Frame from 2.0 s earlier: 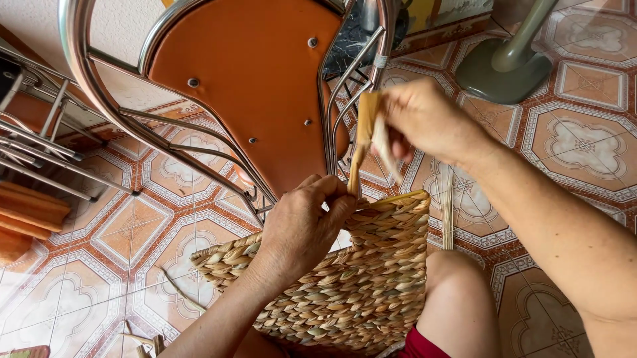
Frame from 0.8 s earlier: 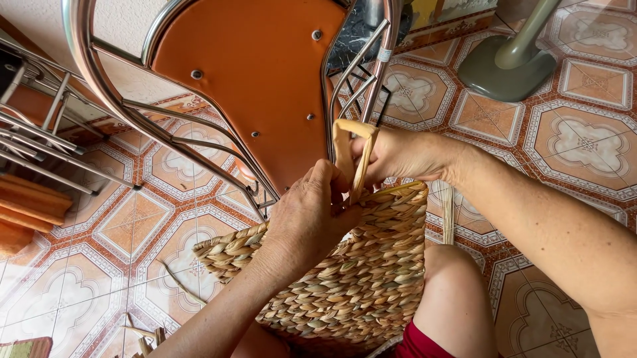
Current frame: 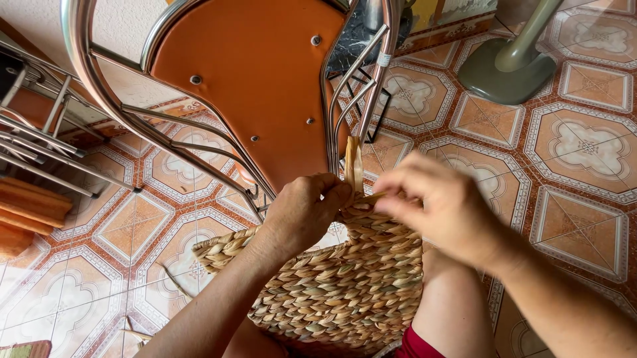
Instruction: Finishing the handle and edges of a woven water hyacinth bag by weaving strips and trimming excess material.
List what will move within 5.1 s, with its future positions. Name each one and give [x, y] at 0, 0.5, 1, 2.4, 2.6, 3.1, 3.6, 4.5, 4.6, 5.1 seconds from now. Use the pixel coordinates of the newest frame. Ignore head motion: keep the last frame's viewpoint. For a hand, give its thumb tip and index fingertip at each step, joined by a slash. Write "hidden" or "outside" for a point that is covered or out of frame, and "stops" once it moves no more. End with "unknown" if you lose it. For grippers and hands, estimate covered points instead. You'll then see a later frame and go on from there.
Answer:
water hyacinth weaving strip: [353, 161] [390, 252] [481, 241] [364, 145] [363, 148] [345, 175] [365, 209] [424, 280] [437, 270] [357, 114]
left hand: [344, 191]/[343, 192] [349, 191]/[340, 203] [348, 202]/[350, 198] [373, 210]/[348, 193] [373, 212]/[344, 193] [354, 200]/[352, 193] [348, 187]/[353, 193] [365, 223]/[359, 196] [368, 215]/[366, 206] [359, 194]/[352, 190]
right hand: [381, 195]/[384, 184] [445, 292]/[444, 284] [515, 260]/[500, 251] [370, 141]/[362, 146] [363, 149]/[357, 157] [369, 176]/[357, 179] [379, 243]/[382, 239] [405, 232]/[400, 228] [382, 199]/[375, 193] [355, 104]/[340, 100]

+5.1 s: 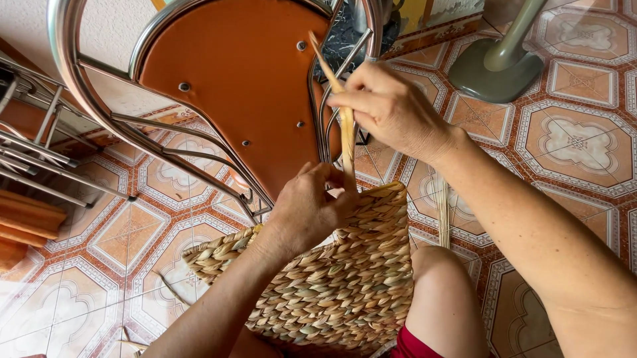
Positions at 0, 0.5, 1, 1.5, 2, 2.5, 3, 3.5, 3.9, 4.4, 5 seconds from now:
water hyacinth weaving strip: [345, 114] [354, 128] [347, 159] [353, 177] [390, 232] [448, 256] [428, 279] [344, 108] [368, 130] [356, 153] [357, 158]
left hand: [350, 192]/[343, 189] [354, 203]/[345, 193] [355, 198]/[346, 181] [347, 180]/[347, 183] [349, 181]/[342, 188] [350, 203]/[350, 188] [348, 201]/[349, 195] [351, 186]/[351, 183] [366, 196]/[355, 189] [365, 201]/[343, 176] [349, 182]/[346, 183]
right hand: [343, 105]/[328, 101] [355, 120]/[348, 124] [351, 157]/[343, 162] [356, 215]/[361, 199] [381, 236]/[372, 213] [438, 237]/[427, 234] [413, 275]/[400, 259] [346, 80]/[329, 81] [370, 129]/[356, 125] [360, 168]/[353, 163] [368, 170]/[353, 159]

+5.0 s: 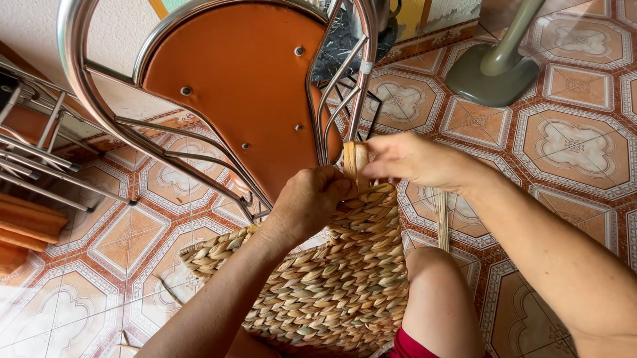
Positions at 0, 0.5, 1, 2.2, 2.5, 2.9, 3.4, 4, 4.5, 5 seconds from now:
water hyacinth weaving strip: [354, 161] [368, 209] [402, 231] [365, 136] [370, 142] [364, 149] [361, 157] [365, 158] [376, 163] [374, 170]
left hand: [346, 184]/[344, 185] [347, 183]/[342, 191] [348, 182]/[340, 186] [368, 186]/[361, 180] [374, 191]/[362, 186] [376, 196]/[355, 186] [367, 195]/[357, 176] [374, 196]/[350, 180] [376, 199]/[354, 181] [374, 198]/[363, 179]
right hand: [365, 172]/[351, 162] [375, 230]/[385, 224] [380, 225]/[374, 220] [380, 121]/[370, 123] [385, 133]/[377, 132] [372, 144]/[367, 146] [370, 154]/[366, 159] [369, 167]/[356, 158] [376, 174]/[362, 168] [381, 181]/[369, 180]

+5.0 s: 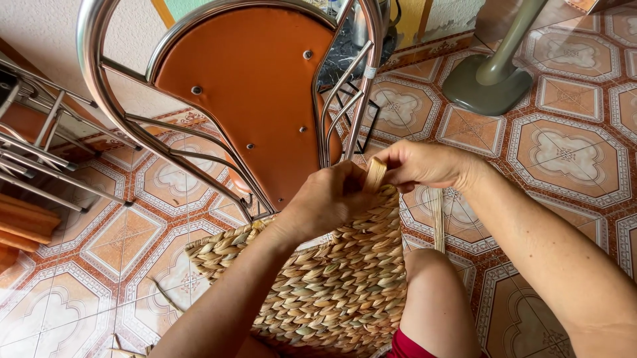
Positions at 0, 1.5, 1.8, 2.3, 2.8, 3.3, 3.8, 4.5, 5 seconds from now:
water hyacinth weaving strip: [375, 173] [420, 199] [395, 152] [377, 161] [381, 160] [371, 163] [372, 171] [370, 171] [369, 184]
left hand: [376, 200]/[365, 181] [367, 196]/[367, 181] [374, 196]/[373, 189] [373, 189]/[367, 186] [373, 200]/[367, 187] [368, 193]/[355, 185] [372, 197]/[357, 175] [364, 182]/[358, 184] [362, 190]/[365, 184]
right hand: [382, 184]/[370, 184] [424, 200]/[422, 200] [398, 145]/[393, 142] [383, 132]/[367, 142] [382, 153]/[371, 148] [373, 165]/[365, 162] [373, 173]/[359, 165] [381, 176]/[375, 170] [372, 198]/[381, 192]

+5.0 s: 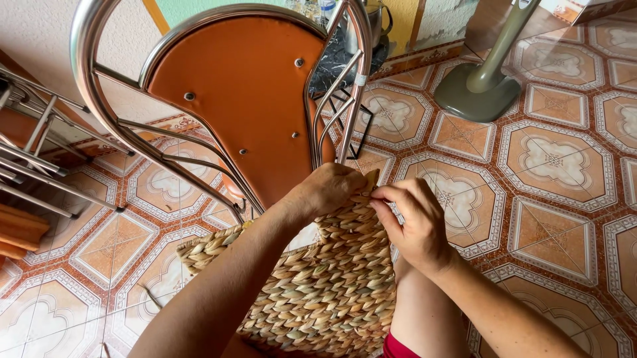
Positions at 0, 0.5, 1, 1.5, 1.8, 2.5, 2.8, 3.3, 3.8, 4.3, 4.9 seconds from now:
water hyacinth weaving strip: [368, 186] [389, 209] [394, 207] [367, 173] [371, 169] [369, 184] [371, 189] [372, 190] [372, 192] [364, 197] [361, 194]
left hand: [360, 192]/[364, 186] [364, 185]/[368, 187] [361, 192]/[369, 186] [357, 189]/[355, 184] [360, 199]/[355, 191] [365, 203]/[351, 182] [370, 202]/[354, 183] [366, 202]/[355, 190] [368, 203]/[363, 201] [368, 205]/[360, 196] [361, 208]/[359, 197]
right hand: [371, 200]/[379, 194] [411, 221]/[411, 225] [408, 212]/[399, 210] [368, 157]/[358, 153] [373, 150]/[367, 152] [370, 179]/[361, 180] [371, 184]/[355, 180] [370, 183]/[354, 185] [379, 184]/[382, 181] [367, 193]/[372, 190] [361, 199]/[366, 193]

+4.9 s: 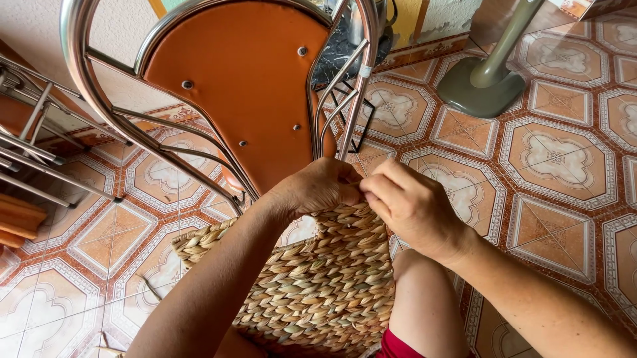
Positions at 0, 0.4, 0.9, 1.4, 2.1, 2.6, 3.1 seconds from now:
water hyacinth weaving strip: [362, 189] [386, 182] [383, 196] [393, 175] [380, 164] [377, 173] [365, 178]
left hand: [361, 203]/[360, 192] [361, 200]/[362, 183] [359, 187]/[366, 162] [359, 187]/[362, 177] [351, 190]/[350, 183] [370, 187]/[360, 183] [369, 195]/[358, 187]
right hand: [363, 194]/[367, 188] [400, 185]/[398, 185] [390, 203]/[382, 204] [397, 175]/[387, 175] [386, 169]/[378, 165] [382, 177]/[380, 171] [366, 181]/[368, 170]

